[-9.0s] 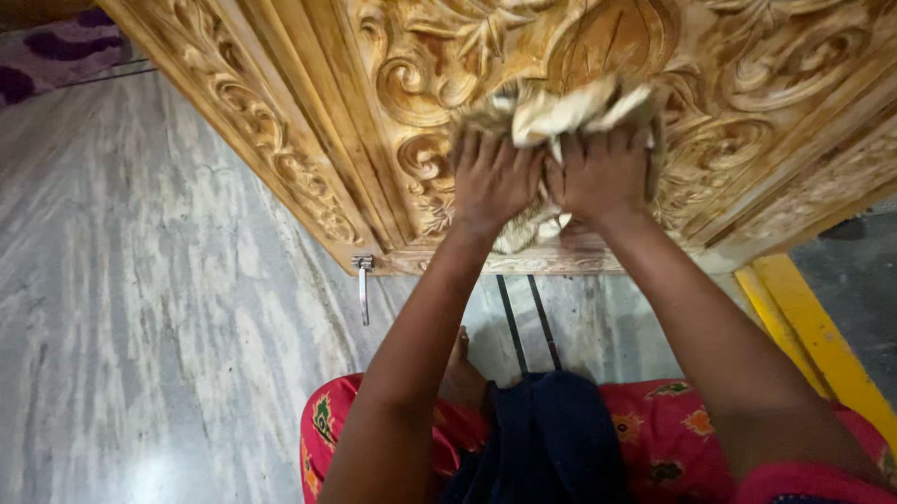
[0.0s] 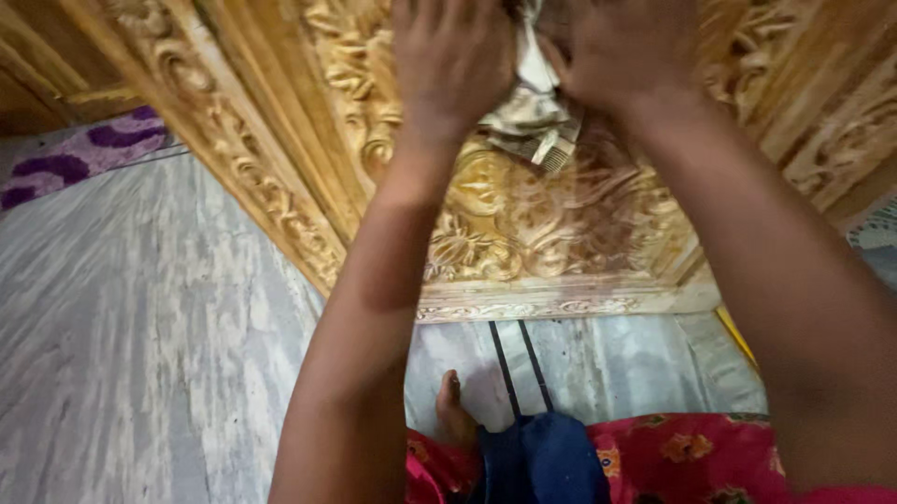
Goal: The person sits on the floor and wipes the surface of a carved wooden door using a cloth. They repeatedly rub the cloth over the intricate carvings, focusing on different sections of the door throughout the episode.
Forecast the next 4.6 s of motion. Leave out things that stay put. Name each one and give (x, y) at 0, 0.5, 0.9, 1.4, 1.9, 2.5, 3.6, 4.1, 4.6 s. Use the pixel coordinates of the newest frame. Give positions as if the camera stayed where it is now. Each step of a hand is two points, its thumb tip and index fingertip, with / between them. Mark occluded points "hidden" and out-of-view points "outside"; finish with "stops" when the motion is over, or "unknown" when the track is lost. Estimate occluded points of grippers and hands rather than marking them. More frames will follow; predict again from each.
cream and brown floral cloth: hidden (716, 70) (510, 80) (508, 85) (529, 166) (501, 200) (485, 208) (542, 142) (660, 127)

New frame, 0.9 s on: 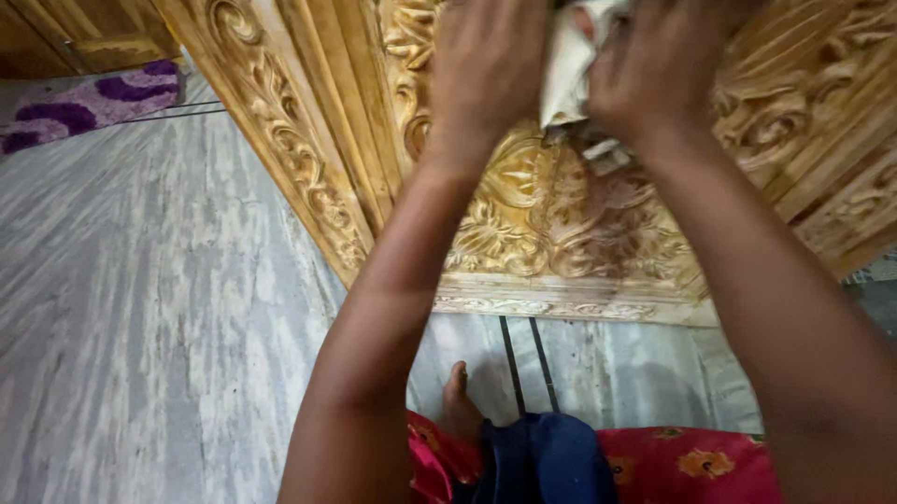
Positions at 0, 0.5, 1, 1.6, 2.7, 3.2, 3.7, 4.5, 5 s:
cream and brown floral cloth: (575, 63) (571, 68) (572, 161) (539, 195) (516, 200) (593, 137) (727, 132) (670, 135) (595, 134)
left hand: (536, 22)/outside (553, 75)/(527, 17) (541, 199)/(535, 175) (510, 216)/(501, 197) (501, 243)/(498, 216) (576, 162)/(568, 115) (736, 139)/(748, 73) (650, 118)/(691, 61) unknown

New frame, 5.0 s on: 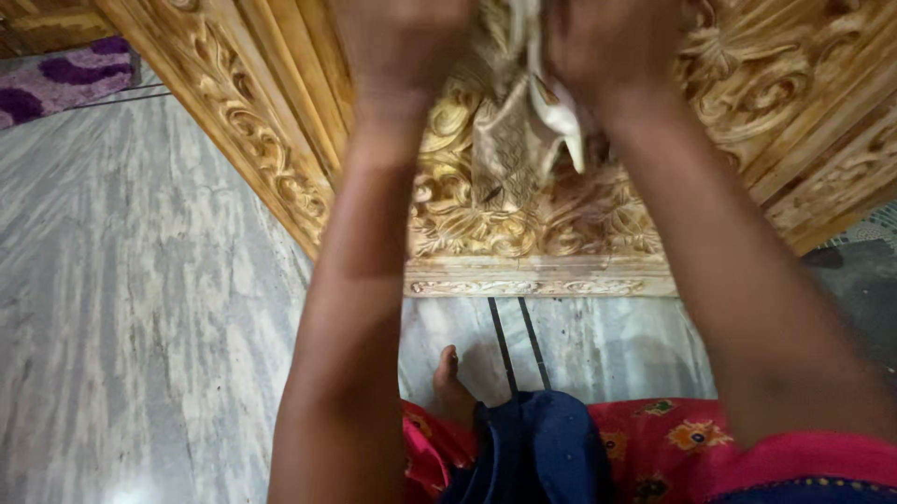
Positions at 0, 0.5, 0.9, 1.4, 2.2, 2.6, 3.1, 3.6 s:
cream and brown floral cloth: (587, 95) (500, 98) (514, 162) (546, 183) (580, 227) (537, 236) (476, 265) (486, 266)

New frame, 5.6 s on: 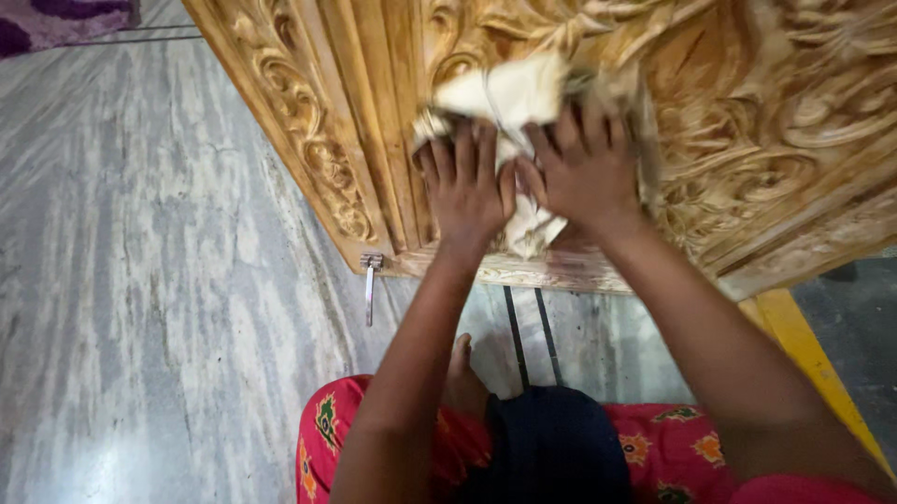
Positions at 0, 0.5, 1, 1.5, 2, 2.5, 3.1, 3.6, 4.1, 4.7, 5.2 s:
cream and brown floral cloth: (521, 126) (628, 34) (744, 54) (654, 155) (796, 72) (796, 110) (679, 216) (751, 43) (712, 64) (602, 210) (615, 68)
left hand: (510, 159)/(489, 126) (593, 85)/(602, 31) outside (636, 176)/(654, 131) (855, 24)/outside (848, 67)/outside (652, 235)/(681, 209) (708, 65)/outside (710, 19)/outside (566, 233)/(580, 206) (594, 64)/(611, 2)
right hand: (525, 166)/(537, 127) (610, 90)/(663, 17) outside (642, 172)/(663, 133) (860, 27)/outside outside (667, 233)/(720, 206) (731, 80)/(809, 25) unknown

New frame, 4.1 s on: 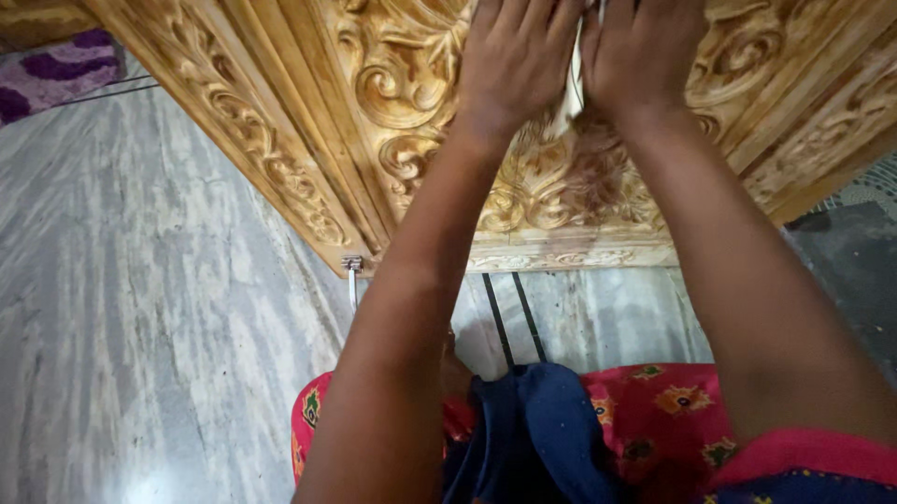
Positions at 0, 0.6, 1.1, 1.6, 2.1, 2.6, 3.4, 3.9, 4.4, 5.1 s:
cream and brown floral cloth: (576, 63) (549, 199) (509, 77) (432, 85) (441, 179) (457, 207) (499, 216) (492, 106) (470, 86) (432, 164)
left hand: (564, 30)/outside (523, 224)/(533, 199) (490, 77)/(488, 28) (400, 38)/(370, 12) (453, 203)/(434, 178) (445, 221)/(427, 208) (409, 210)/(407, 186) (359, 168)/(365, 134) (381, 89)/(351, 50) (405, 180)/(380, 151)

